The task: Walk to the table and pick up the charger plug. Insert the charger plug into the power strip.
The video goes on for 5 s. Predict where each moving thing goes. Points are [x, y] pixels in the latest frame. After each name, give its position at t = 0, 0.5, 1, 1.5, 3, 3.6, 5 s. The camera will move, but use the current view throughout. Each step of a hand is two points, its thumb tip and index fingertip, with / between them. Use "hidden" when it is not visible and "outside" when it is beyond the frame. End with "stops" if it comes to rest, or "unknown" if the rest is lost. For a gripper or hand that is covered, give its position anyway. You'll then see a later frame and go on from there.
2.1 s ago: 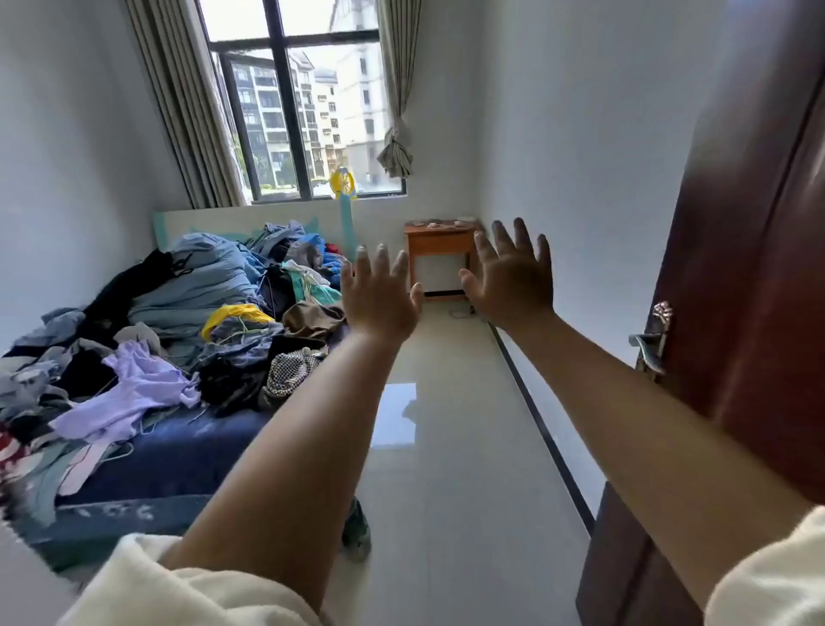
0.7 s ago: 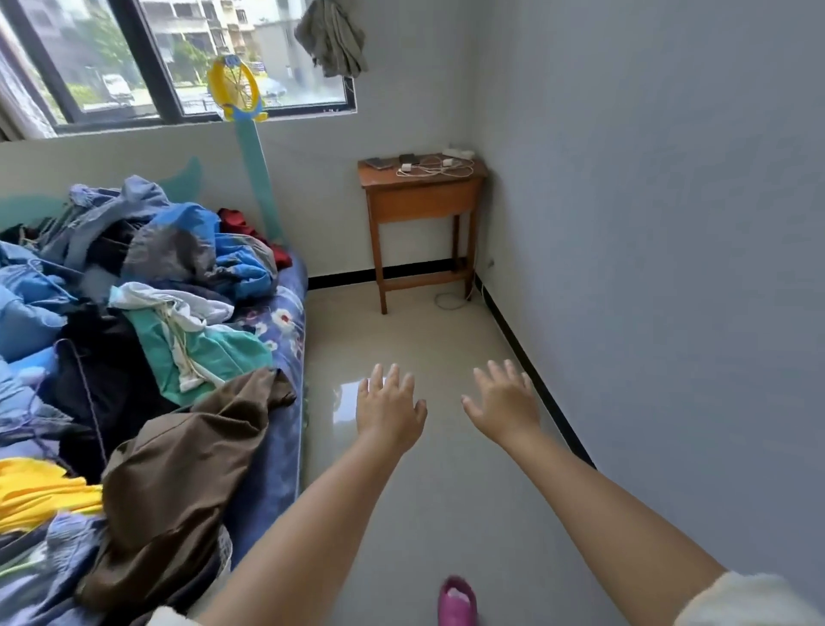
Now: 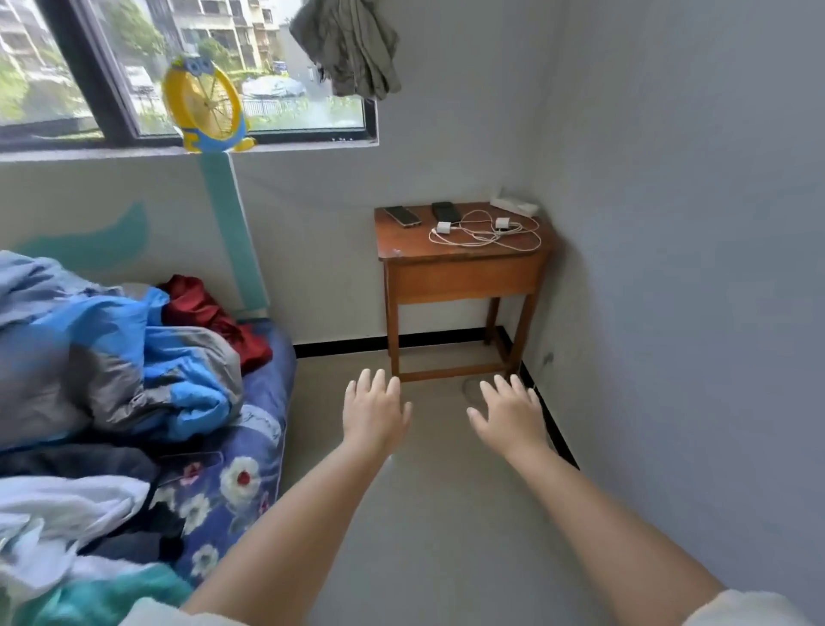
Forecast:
small white charger plug: [501, 223] [501, 223] [501, 223] hidden [514, 188] [504, 199] hidden
left hand: [406, 398]/[392, 373] [461, 252]/[453, 241] [437, 218]/[429, 211] [447, 216]/[441, 214] [472, 214]/[467, 210] stops
right hand: [470, 406]/[482, 378] [502, 268]/[512, 258] [470, 220]/[475, 215] [480, 214]/[484, 210] [514, 195]/[518, 187] [502, 208]/[506, 202] [505, 194]/[508, 191]

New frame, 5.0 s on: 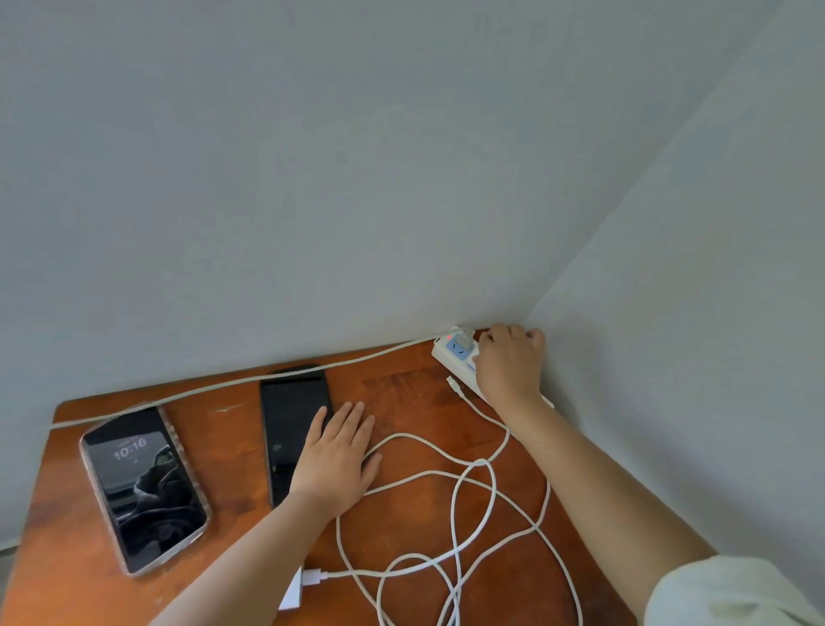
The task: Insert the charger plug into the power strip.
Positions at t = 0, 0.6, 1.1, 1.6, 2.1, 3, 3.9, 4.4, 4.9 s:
white charging cable: [535, 527] [532, 522] [531, 521] [532, 520] [530, 520] [530, 518] [529, 520] [529, 524] [493, 517]
left hand: [384, 442]/[373, 401] [383, 442]/[374, 403] [384, 442]/[374, 403] [383, 442]/[374, 403] [382, 440]/[373, 401] [383, 440]/[374, 401] [382, 441]/[373, 402] [383, 439]/[376, 403] [357, 487]/[359, 447]
right hand: [480, 355]/[487, 340] [478, 356]/[485, 338] [471, 359]/[480, 349] [469, 370]/[467, 345] [472, 389]/[473, 355] [475, 402]/[471, 351] [463, 385]/[463, 341] [474, 405]/[460, 362] [498, 451]/[490, 472]

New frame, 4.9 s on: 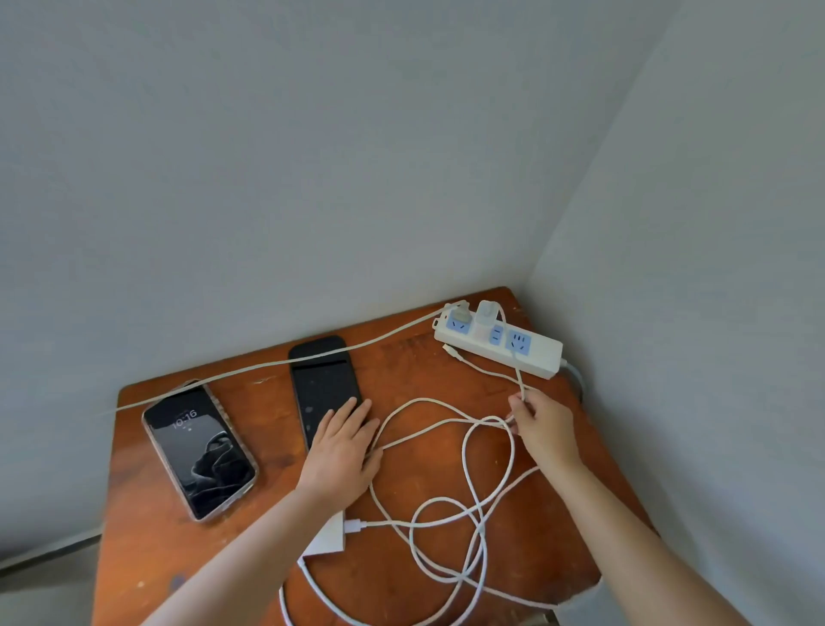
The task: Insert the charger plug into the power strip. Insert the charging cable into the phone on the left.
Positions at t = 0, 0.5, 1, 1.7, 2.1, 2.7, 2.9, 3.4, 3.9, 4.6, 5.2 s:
phone in a clear case: [200, 450] [200, 450] [200, 450] [195, 450] [199, 446] [178, 472] [171, 477] [175, 498] [175, 496] [171, 486] [190, 491]
white charging cable: [511, 452] [498, 427] [543, 488] [385, 480] [382, 463] [367, 474] [349, 493] [335, 540] [338, 524] outside [369, 535]
left hand: [384, 438]/[382, 404] [368, 458]/[365, 418] [362, 467]/[363, 420] [182, 506]/[234, 448] [200, 490]/[258, 436] [190, 518]/[232, 427] [192, 518]/[205, 415] [203, 539]/[181, 434] [210, 529]/[173, 437] [208, 521]/[169, 431] [227, 524]/[198, 430]
right hand: [510, 394]/[505, 413] [503, 400]/[502, 387] [566, 492]/[570, 516] [276, 483]/[263, 454] [271, 443]/[267, 422] [258, 463]/[257, 452] [246, 471]/[244, 461] [233, 485]/[223, 492] [244, 486]/[236, 491] [192, 453]/[201, 454] [257, 465]/[255, 473]

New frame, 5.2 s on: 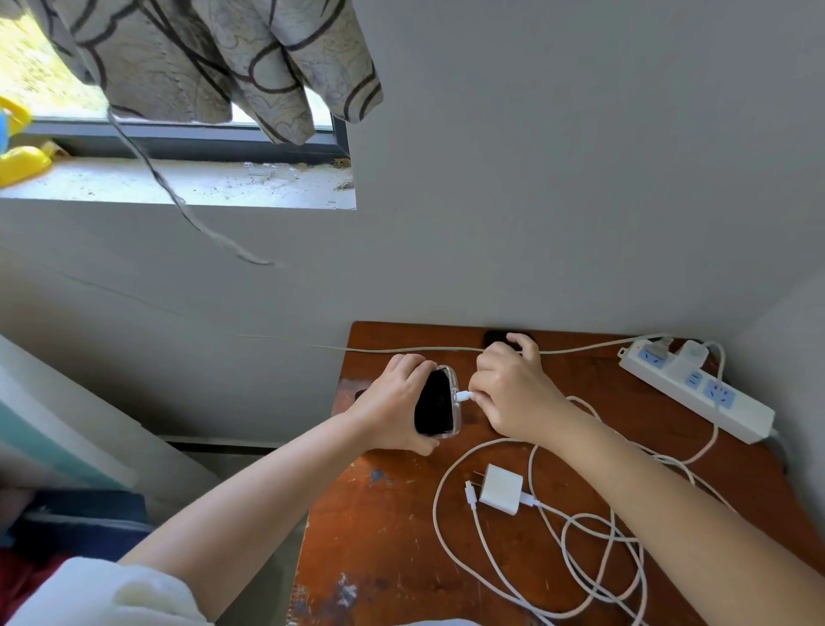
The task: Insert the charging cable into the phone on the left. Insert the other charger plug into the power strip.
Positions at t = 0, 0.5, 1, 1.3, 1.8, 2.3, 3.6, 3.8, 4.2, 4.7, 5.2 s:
phone in a clear case: [425, 403] [423, 404] [423, 415] [407, 414] [398, 415] [390, 405] stops
white charging cable: [651, 454] [627, 439] [625, 441] [626, 441] [603, 443] stops
white charging cable: [570, 561] [570, 561] [570, 561] [570, 561] [570, 561] [570, 561] [594, 587] [599, 597] outside stops
left hand: [443, 441]/[436, 361] [447, 443]/[441, 365] [442, 451]/[454, 374] [416, 453]/[459, 403] [390, 452]/[446, 432] [388, 440]/[432, 432] [470, 516]/[474, 506] [469, 533]/[477, 521] [438, 498]/[440, 457] [441, 514]/[443, 464] [441, 514]/[442, 466]
right hand: [487, 399]/[490, 402] [488, 410]/[489, 409] [487, 432]/[485, 430] [524, 444]/[519, 456] [521, 462]/[508, 433] [500, 499]/[493, 490] [553, 502]/[543, 502] [548, 534]/[573, 572] [487, 505]/[491, 455] [496, 513]/[505, 458] [496, 512]/[506, 462]

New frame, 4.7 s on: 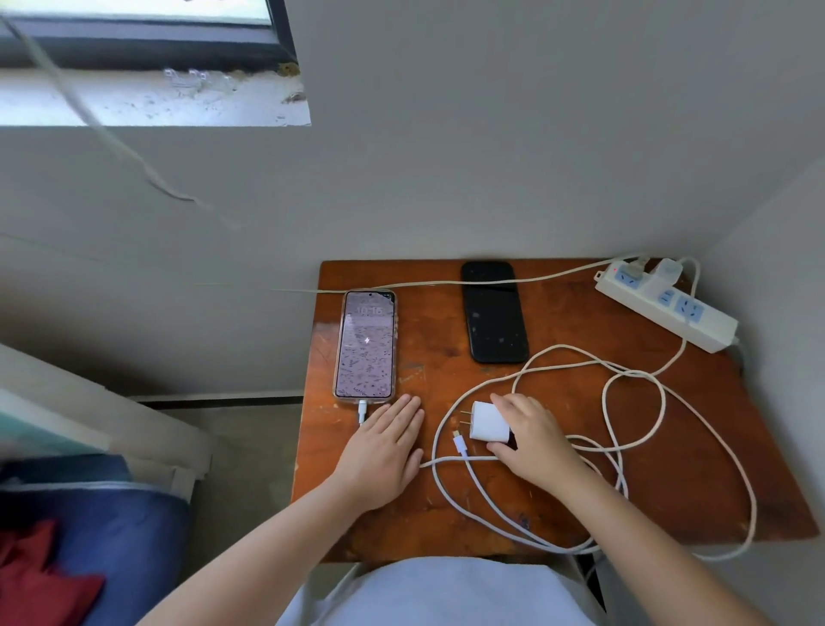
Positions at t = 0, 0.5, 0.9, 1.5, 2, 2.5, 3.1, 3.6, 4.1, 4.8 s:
larger white charger plug: [489, 422] [489, 420] [597, 357] [744, 316] [720, 296] [712, 295] [714, 287] [716, 283] [713, 287] [711, 287]
white charging cable: [567, 550] [567, 550] [586, 543] [570, 496] [571, 497] [573, 495] [575, 495] [580, 451] [579, 483] [579, 483]
left hand: [429, 443]/[427, 396] [429, 443]/[427, 398] [446, 426]/[431, 412] [605, 372]/[597, 342] stops
right hand: [482, 436]/[488, 385] [481, 436]/[489, 389] [588, 388]/[604, 339] [749, 334]/[751, 301] [742, 300]/[710, 277] [722, 301]/[688, 277] [725, 317]/[723, 282] [696, 316]/[707, 272] [701, 310]/[718, 278] [697, 309]/[703, 288]

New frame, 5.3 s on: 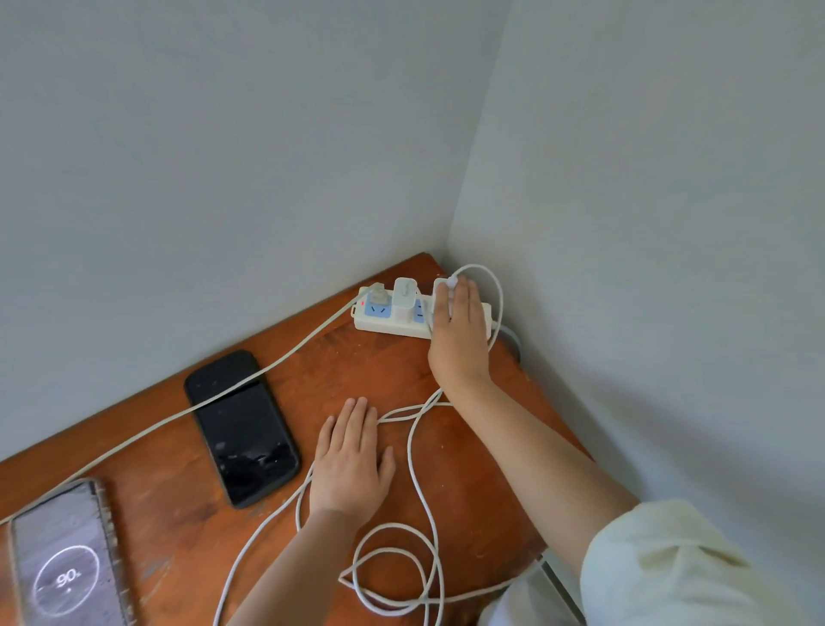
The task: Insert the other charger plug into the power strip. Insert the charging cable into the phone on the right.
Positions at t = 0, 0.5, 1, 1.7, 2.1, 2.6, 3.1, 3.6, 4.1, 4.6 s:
larger white charger plug: [443, 290] [442, 290] [445, 290] [443, 291] [443, 295] [440, 300] [444, 312] stops
white charging cable: [384, 599] [389, 610] [379, 614] [376, 622] [376, 624] outside outside outside outside outside
left hand: [391, 434]/[372, 392] [392, 433]/[372, 391] [391, 432]/[371, 391] [391, 433]/[371, 391] [389, 434]/[370, 393] [389, 437]/[369, 393] [279, 528]/[266, 474] [215, 601]/[192, 546] stops
right hand: [440, 325]/[444, 272] [434, 321]/[441, 273] [436, 327]/[442, 274] [433, 327]/[439, 274] [439, 328]/[440, 279] [440, 339]/[437, 282] [439, 526]/[416, 502] [468, 467]/[448, 442] outside/[316, 613] [332, 534]/[325, 510]

